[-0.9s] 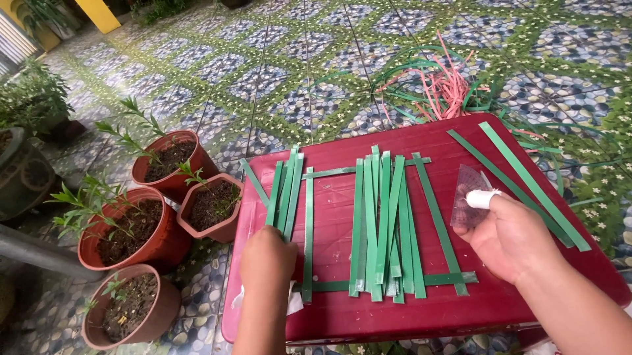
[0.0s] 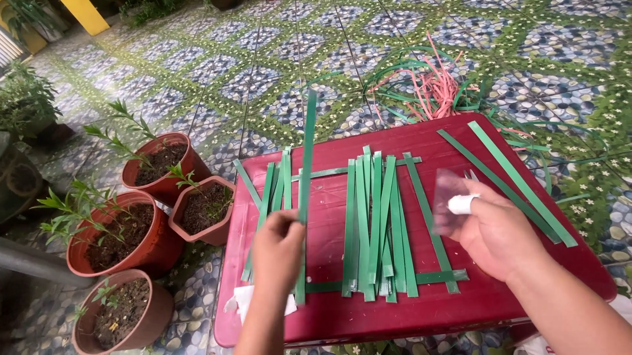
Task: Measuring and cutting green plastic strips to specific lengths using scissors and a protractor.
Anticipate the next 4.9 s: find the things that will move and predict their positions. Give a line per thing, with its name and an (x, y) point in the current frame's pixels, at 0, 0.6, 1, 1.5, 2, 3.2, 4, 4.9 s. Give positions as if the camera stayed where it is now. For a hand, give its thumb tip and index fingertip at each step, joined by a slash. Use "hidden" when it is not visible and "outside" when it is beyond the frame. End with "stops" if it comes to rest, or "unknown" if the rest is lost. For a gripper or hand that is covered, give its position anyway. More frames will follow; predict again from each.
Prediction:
green plastic strip: (307, 158) (388, 194) (440, 183) (420, 216) (408, 219) (367, 269) (337, 256) (382, 277)
clear plastic protractor: (449, 201) (438, 274) (439, 278) (461, 239) (477, 231) hidden (452, 337) (462, 274)
left hand: (300, 229)/(304, 223) (369, 242)/(386, 243) (387, 252)/(398, 255) (351, 267)/(352, 282) (338, 261)/(339, 279) (353, 237)/(364, 251) (337, 229)/(353, 241) (387, 282)/(390, 298)
right hand: (454, 206)/(440, 185) (414, 238)/(391, 230) (399, 242)/(401, 249) (444, 209)/(425, 203) (461, 201)/(448, 187) (371, 323)/(396, 324) (401, 313)/(390, 308) (426, 227)/(408, 218)

